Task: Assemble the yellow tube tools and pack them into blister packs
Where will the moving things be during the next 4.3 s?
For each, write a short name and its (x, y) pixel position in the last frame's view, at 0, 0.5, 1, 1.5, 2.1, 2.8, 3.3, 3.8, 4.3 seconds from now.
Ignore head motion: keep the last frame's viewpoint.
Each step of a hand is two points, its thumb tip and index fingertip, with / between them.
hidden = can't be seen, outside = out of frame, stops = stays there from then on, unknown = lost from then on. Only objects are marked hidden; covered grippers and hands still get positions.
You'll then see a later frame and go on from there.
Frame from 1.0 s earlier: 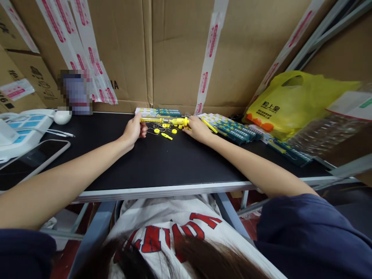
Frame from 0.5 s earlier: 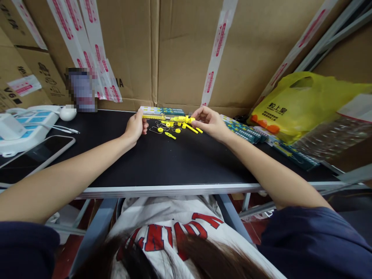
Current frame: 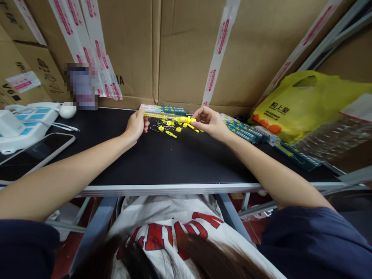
left hand: (142, 106)/(146, 117) (144, 106)/(146, 117) (144, 105)/(147, 117) (144, 105)/(148, 116) (144, 107)/(148, 117) (148, 104)/(150, 118) (155, 107)/(153, 118) (153, 107)/(150, 124) (154, 105)/(152, 121)
right hand: (190, 126)/(195, 119) (190, 123)/(194, 119) (190, 125)/(195, 118) (193, 114)/(196, 121) (190, 117)/(195, 129) (189, 123)/(192, 118) (193, 118)/(195, 114) (192, 123)/(195, 115) (193, 124)/(196, 115)

